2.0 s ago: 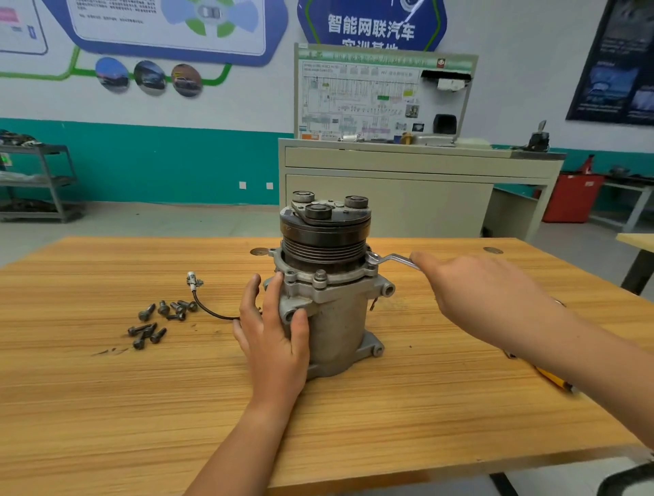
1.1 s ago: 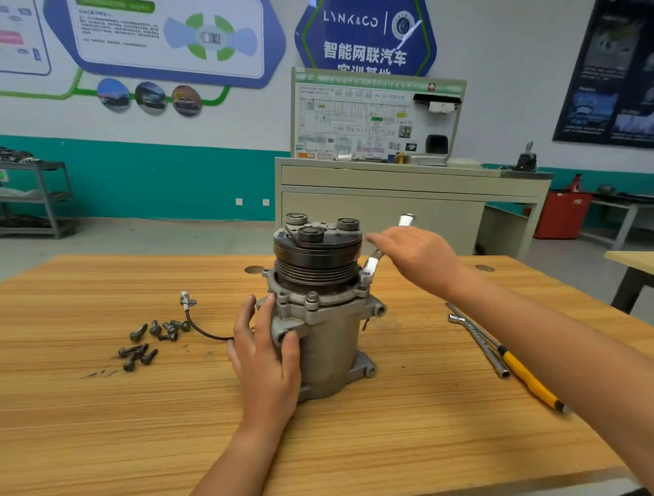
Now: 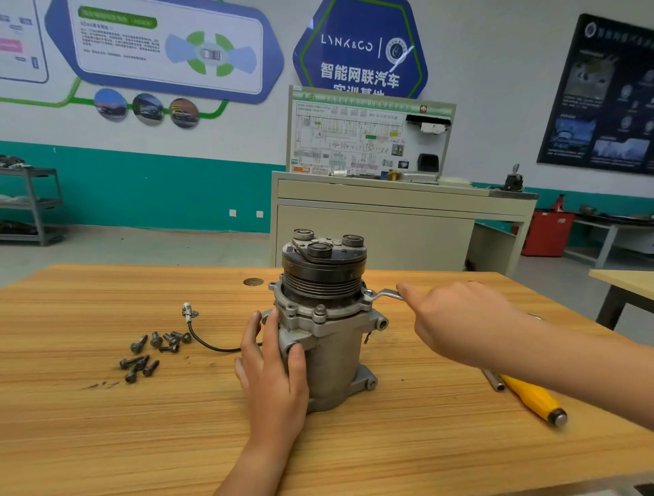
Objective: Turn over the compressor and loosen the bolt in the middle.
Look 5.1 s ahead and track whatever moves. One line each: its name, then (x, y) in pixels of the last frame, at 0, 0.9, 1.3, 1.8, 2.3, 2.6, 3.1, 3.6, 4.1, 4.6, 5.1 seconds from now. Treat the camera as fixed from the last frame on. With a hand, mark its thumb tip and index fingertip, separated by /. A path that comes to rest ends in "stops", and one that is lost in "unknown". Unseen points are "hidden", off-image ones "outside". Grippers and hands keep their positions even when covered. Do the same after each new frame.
silver offset ring wrench: (445, 305) (382, 271) (431, 290) (442, 309) (438, 307) (443, 292) (381, 272) (438, 305) (441, 306) (443, 302) (389, 267)
right hand: (419, 301)/(390, 266) (390, 273)/(370, 264) (412, 297)/(398, 263) (428, 303)/(394, 273) (431, 305)/(391, 270) (424, 294)/(380, 261) (382, 274)/(369, 268) (421, 303)/(396, 266) (442, 303)/(375, 266) (427, 299)/(382, 269) (398, 274)/(384, 269)

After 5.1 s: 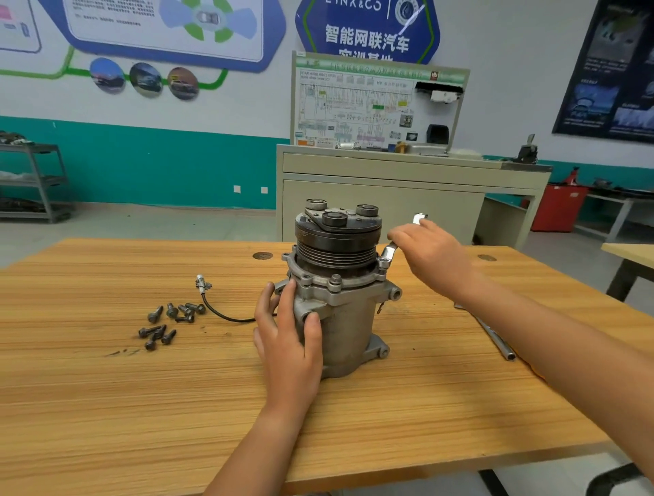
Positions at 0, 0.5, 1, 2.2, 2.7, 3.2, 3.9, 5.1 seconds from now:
silver offset ring wrench: (403, 237) (446, 286) (453, 273) (410, 235) (456, 283) (464, 275) (465, 272) (451, 287)
right hand: (412, 245)/(397, 240) (426, 279)/(404, 239) (420, 267)/(400, 241) (406, 243)/(399, 234) (442, 274)/(413, 244) (436, 269)/(416, 245) (432, 270)/(408, 242) (423, 278)/(393, 234)

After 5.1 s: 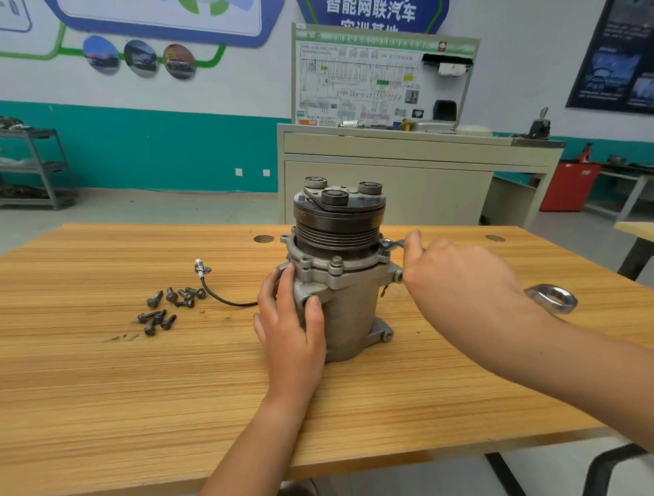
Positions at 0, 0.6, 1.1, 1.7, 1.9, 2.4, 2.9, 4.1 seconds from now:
silver offset ring wrench: (460, 268) (472, 260) (474, 245) (444, 212) (465, 248) (467, 260) (478, 253) (457, 263)
right hand: (429, 260)/(398, 213) (435, 259)/(409, 217) (443, 249)/(416, 228) (424, 211)/(416, 203) (443, 249)/(422, 226) (429, 253)/(416, 239) (422, 251)/(404, 216) (447, 255)/(414, 218)

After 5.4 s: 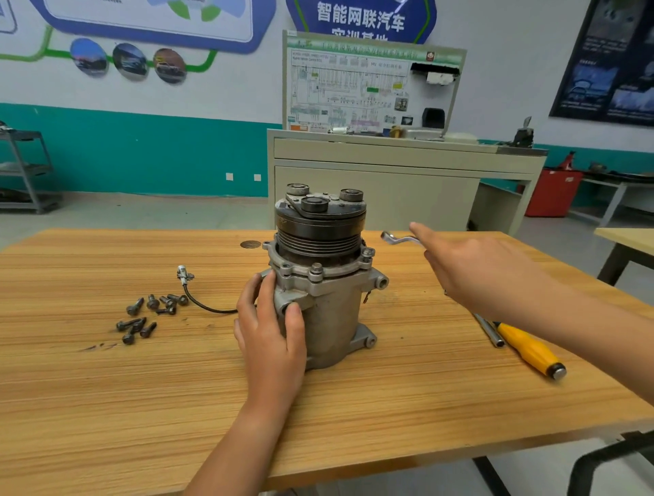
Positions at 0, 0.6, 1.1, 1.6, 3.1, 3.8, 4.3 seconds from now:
silver offset ring wrench: (450, 256) (437, 251) (448, 249) (450, 282) (456, 311) (439, 317) (427, 301)
short dark hex bolt: (368, 255) (367, 254) (373, 250) (366, 257) (372, 250) (259, 294) (168, 329)
left hand: (290, 303)/(272, 268) (290, 304)/(272, 268) (316, 271)/(307, 231) (367, 248)/(372, 251) (389, 236)/(373, 236) (181, 348)/(178, 345) (259, 314)/(232, 260)
right hand: (425, 248)/(403, 208) (411, 251)/(402, 239) (429, 223)/(415, 225) (410, 285)/(404, 284) (431, 289)/(423, 285) (422, 293)/(414, 287) (400, 296)/(391, 298)

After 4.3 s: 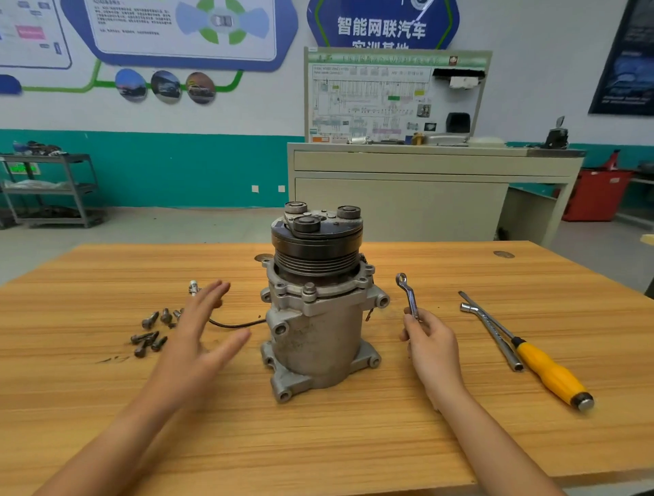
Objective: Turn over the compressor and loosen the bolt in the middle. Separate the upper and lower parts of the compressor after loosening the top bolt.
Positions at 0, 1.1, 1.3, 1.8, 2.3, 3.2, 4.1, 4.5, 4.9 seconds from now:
silver offset ring wrench: (418, 323) (406, 349) stops
L-shaped socket wrench: (496, 335) (495, 332) (470, 321) (315, 194) (318, 206) (319, 213) (317, 214) (325, 214) (317, 214)
short dark hex bolt: (310, 289) (310, 289) (310, 289) (310, 289) (310, 289) (325, 292) stops
left hand: (257, 331)/(233, 277) (325, 335)/(281, 284) (307, 333)/(259, 283) (316, 147)/(299, 84) (341, 121)/(367, 118) (356, 137)/(365, 159) (370, 127)/(371, 152) (329, 120)/(342, 137) (356, 136)/(358, 130)
right hand: (405, 313)/(396, 315) (497, 330)/(488, 326) (465, 321)/(465, 326) (313, 213)/(314, 200) (316, 219)/(323, 210) (307, 197)/(324, 214) (300, 197)/(319, 198) (321, 198)/(315, 199) (308, 201)/(320, 214)

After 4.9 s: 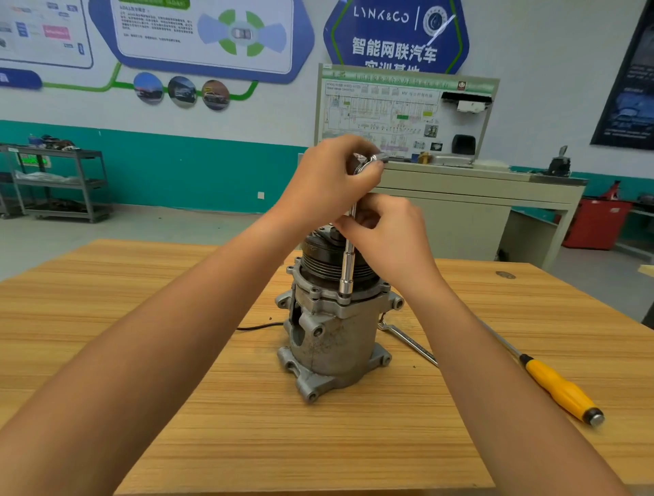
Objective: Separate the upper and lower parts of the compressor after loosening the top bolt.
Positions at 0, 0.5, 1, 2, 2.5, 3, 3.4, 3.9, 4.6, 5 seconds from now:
L-shaped socket wrench: (352, 225) (356, 224) (356, 223) (356, 225) (357, 224) (363, 219) (426, 186) (481, 346) (417, 212) (352, 205)
left hand: (383, 158)/(384, 151) (378, 187)/(386, 194) (373, 196)/(368, 189) (373, 206)/(383, 205) (367, 202)/(381, 207) (380, 199)/(371, 200) (354, 256)/(361, 248) (357, 284)/(365, 284) (392, 177)/(388, 122) (353, 147)/(373, 124)
right hand: (334, 212)/(345, 225) (335, 216)/(346, 216) (333, 219)/(352, 215) (338, 230)/(350, 231) (340, 231)/(342, 230) (346, 217)/(346, 224) (404, 187)/(398, 195) (470, 343)/(481, 350) (402, 209)/(401, 205) (335, 198)/(334, 198)

